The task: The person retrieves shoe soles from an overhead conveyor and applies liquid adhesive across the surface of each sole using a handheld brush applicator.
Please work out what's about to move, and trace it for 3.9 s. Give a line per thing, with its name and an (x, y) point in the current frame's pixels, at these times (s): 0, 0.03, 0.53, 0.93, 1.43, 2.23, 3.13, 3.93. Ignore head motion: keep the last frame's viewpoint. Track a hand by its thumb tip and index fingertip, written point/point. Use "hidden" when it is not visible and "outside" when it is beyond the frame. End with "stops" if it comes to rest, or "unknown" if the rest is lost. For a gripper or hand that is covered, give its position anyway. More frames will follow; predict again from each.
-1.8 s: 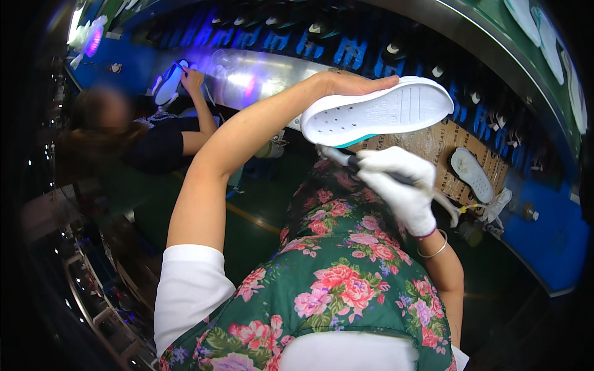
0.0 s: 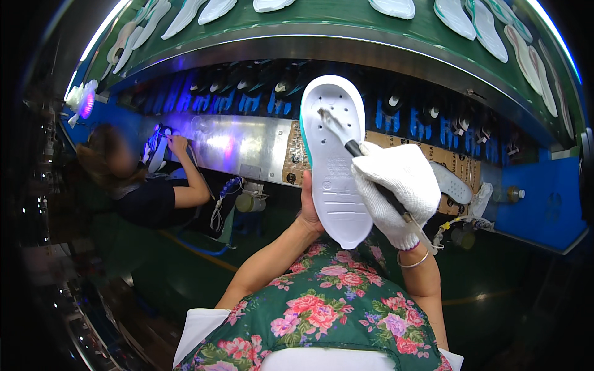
brush applicator with black handle and tube: (354, 148) (355, 145) (351, 152) (334, 165) (327, 181) (312, 202) (300, 217) (323, 168)
white shoe sole with teal trim: (336, 161) (338, 163) (340, 163) (336, 146) (315, 142) (314, 127) (355, 135) (324, 155)
left hand: (300, 167)/(345, 154) (303, 169)/(347, 157) (303, 174)/(355, 158) (302, 159)/(350, 152) (281, 147)/(338, 134) (269, 133)/(336, 128) (289, 116)/(359, 141) (286, 152)/(328, 151)
right hand: (361, 176)/(361, 164) (361, 174)/(361, 162) (350, 180)/(354, 169) (339, 191)/(340, 177) (340, 196)/(338, 186) (323, 225)/(318, 217) (316, 232)/(313, 221) (335, 186)/(325, 181)

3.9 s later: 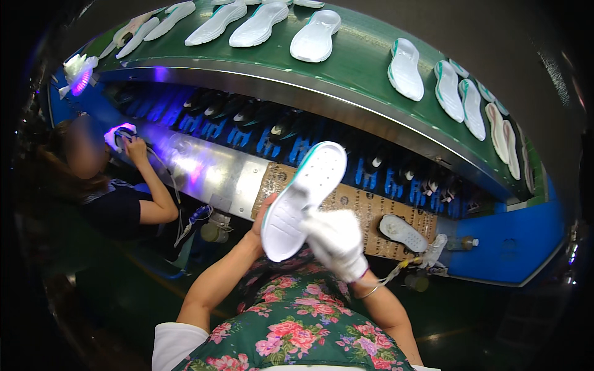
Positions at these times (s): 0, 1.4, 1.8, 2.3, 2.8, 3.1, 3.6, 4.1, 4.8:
brush applicator with black handle and tube: (308, 211) (312, 219) (315, 226) (309, 226) (347, 223) (352, 221) (332, 215) (342, 201) (304, 221)
white shoe sole with teal trim: (303, 199) (194, 21) stops
white shoe sole with teal trim: (170, 20) (170, 20) (163, 24) (165, 62) (295, 242) (324, 239) (329, 226) (309, 211) (279, 178)
left hand: (269, 191)/(306, 196) (187, 27)/(165, 17) (154, 37)/(149, 34) (117, 102)/(115, 96) (292, 185)/(307, 191) (295, 208)/(344, 233) (301, 201)/(340, 204) (273, 184)/(330, 197) (244, 164)/(308, 181)
right hand: (316, 229)/(310, 224) (321, 221)/(324, 214) (322, 227)/(326, 222) (317, 229)/(318, 222) (358, 231)/(358, 218) (360, 231)/(362, 222) (339, 231)/(339, 223) (341, 226)/(342, 213) (306, 248)/(305, 240)

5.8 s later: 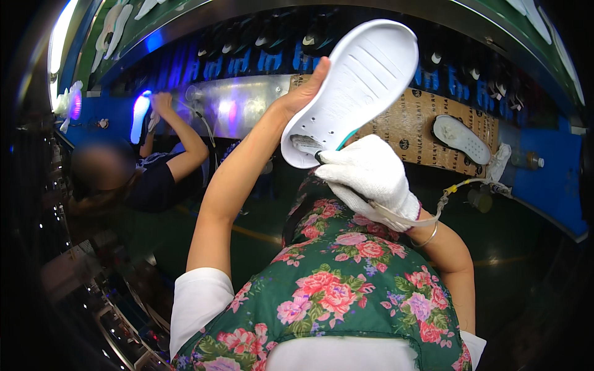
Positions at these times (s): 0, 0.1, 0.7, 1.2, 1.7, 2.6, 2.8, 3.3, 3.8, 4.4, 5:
brush applicator with black handle and tube: (321, 157) (312, 165) (322, 164) (371, 106) (347, 138) (357, 90) (335, 104) (357, 101) (325, 148) (320, 175) (336, 159)
white shoe sole with teal trim: (353, 93) (353, 96) (348, 117) (345, 112) (335, 114) (351, 104) (349, 90) (330, 81) (315, 73) (335, 74) (384, 94)
left hand: (315, 54)/(366, 78) (336, 58)/(365, 83) (371, 90)/(360, 98) (337, 99)/(362, 103) (288, 129)/(340, 101) (319, 118)/(372, 100) (322, 112)/(379, 99) (292, 97)/(356, 75) (278, 91)/(358, 74) (273, 78)/(357, 72) (307, 66)/(378, 88)
right hand: (331, 187)/(321, 179) (329, 189)/(316, 184) (336, 182)/(328, 177) (383, 117)/(383, 106) (362, 158)/(357, 150) (365, 121)/(369, 103) (350, 131)/(355, 113) (361, 132)/(360, 120) (344, 173)/(337, 161) (341, 194)/(334, 187) (346, 190)/(338, 184)

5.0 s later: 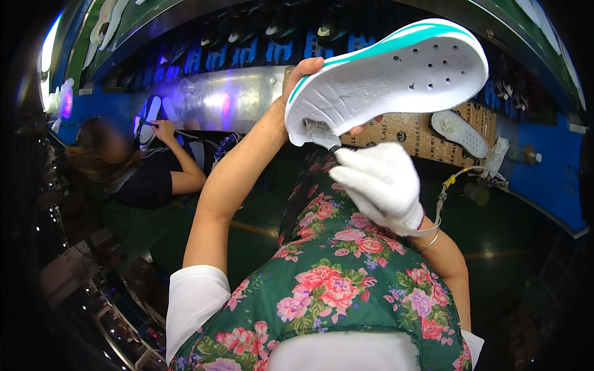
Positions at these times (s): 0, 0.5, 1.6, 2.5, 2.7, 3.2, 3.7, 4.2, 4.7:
brush applicator with black handle and tube: (335, 150) (351, 135) (339, 110) (350, 122) (352, 121) (374, 112) (379, 114) (365, 105) (346, 119)
white shoe sole with teal trim: (385, 83) (355, 70) outside stops
white shoe sole with teal trim: (113, 22) (113, 22) (113, 22) (119, 14) (99, 20) (173, 53) (341, 145) (352, 124) (357, 127)
left hand: (306, 54)/(378, 78) (304, 57)/(358, 61) (124, 31)/(135, 30) (116, 31)/(110, 35) (106, 22)/(99, 29) (126, 82)/(124, 73) (324, 107)/(347, 107) (291, 104)/(369, 94) (309, 103)/(364, 93)
right hand: (346, 182)/(338, 175) (362, 150)/(360, 137) (347, 110)/(349, 102) (354, 124)/(356, 117) (360, 121)/(363, 114) (384, 117)/(384, 108) (394, 128)/(396, 111) (379, 127)/(384, 113) (366, 142)/(366, 129)

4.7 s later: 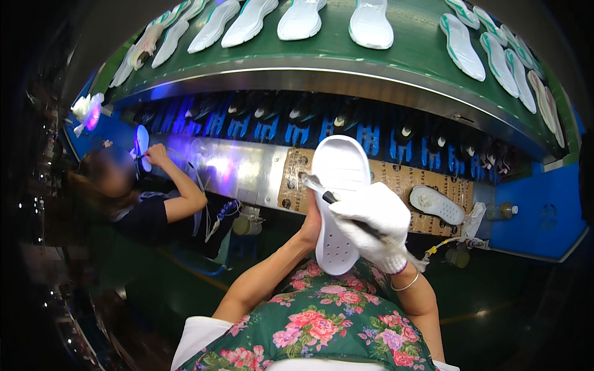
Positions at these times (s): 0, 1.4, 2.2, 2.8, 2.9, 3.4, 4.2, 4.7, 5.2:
brush applicator with black handle and tube: (330, 198) (294, 229) (305, 223) (292, 239) (296, 231) (308, 224) (349, 188) (331, 213) (337, 175)
white shoe sole with teal trim: (340, 204) (287, 164) (308, 164) (330, 192) (329, 193) (321, 200) (336, 193) (310, 198) (324, 183)
left hand: (304, 183)/(349, 177) (249, 155)/(311, 159) (269, 137)/(331, 148) (336, 156)/(346, 179) (343, 161)/(346, 184) (354, 175)/(338, 180) (333, 186)/(348, 183) (286, 197)/(325, 179) (290, 190)/(337, 176)
right hand: (344, 215)/(344, 205) (309, 247)/(302, 240) (313, 247)/(306, 241) (305, 255)/(298, 248) (309, 247)/(302, 240) (319, 231)/(314, 227) (358, 193)/(357, 187) (339, 222)/(339, 219) (345, 196)/(346, 190)

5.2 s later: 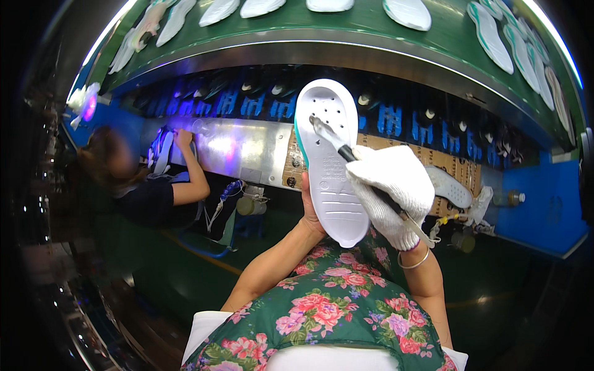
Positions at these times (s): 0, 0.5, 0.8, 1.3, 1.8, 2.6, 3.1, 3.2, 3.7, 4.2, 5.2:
brush applicator with black handle and tube: (347, 153) (355, 154) (343, 160) (339, 161) (315, 198) (319, 202) (310, 194) (303, 205) (295, 211) (350, 141) (321, 177)
white shoe sole with teal trim: (332, 162) (345, 164) (341, 148) (332, 137) (315, 125) (332, 131) (351, 142) (350, 143) (344, 137) (322, 155) (163, 33)
left hand: (296, 169)/(346, 154) (319, 171)/(361, 159) (310, 163)/(358, 151) (291, 147)/(349, 131) (275, 142)/(336, 124) (274, 121)/(343, 129) (296, 117)/(347, 134) (299, 119)/(347, 134) (292, 118)/(345, 129) (293, 147)/(332, 145) (156, 52)/(166, 52)
right hand: (356, 176)/(357, 169) (357, 184)/(362, 172) (351, 185)/(355, 170) (345, 185)/(346, 177) (331, 211)/(325, 204) (321, 219)/(317, 209) (321, 223)/(312, 212) (317, 231)/(306, 220) (313, 223)/(308, 215) (358, 153)/(356, 147) (328, 181)/(331, 173)

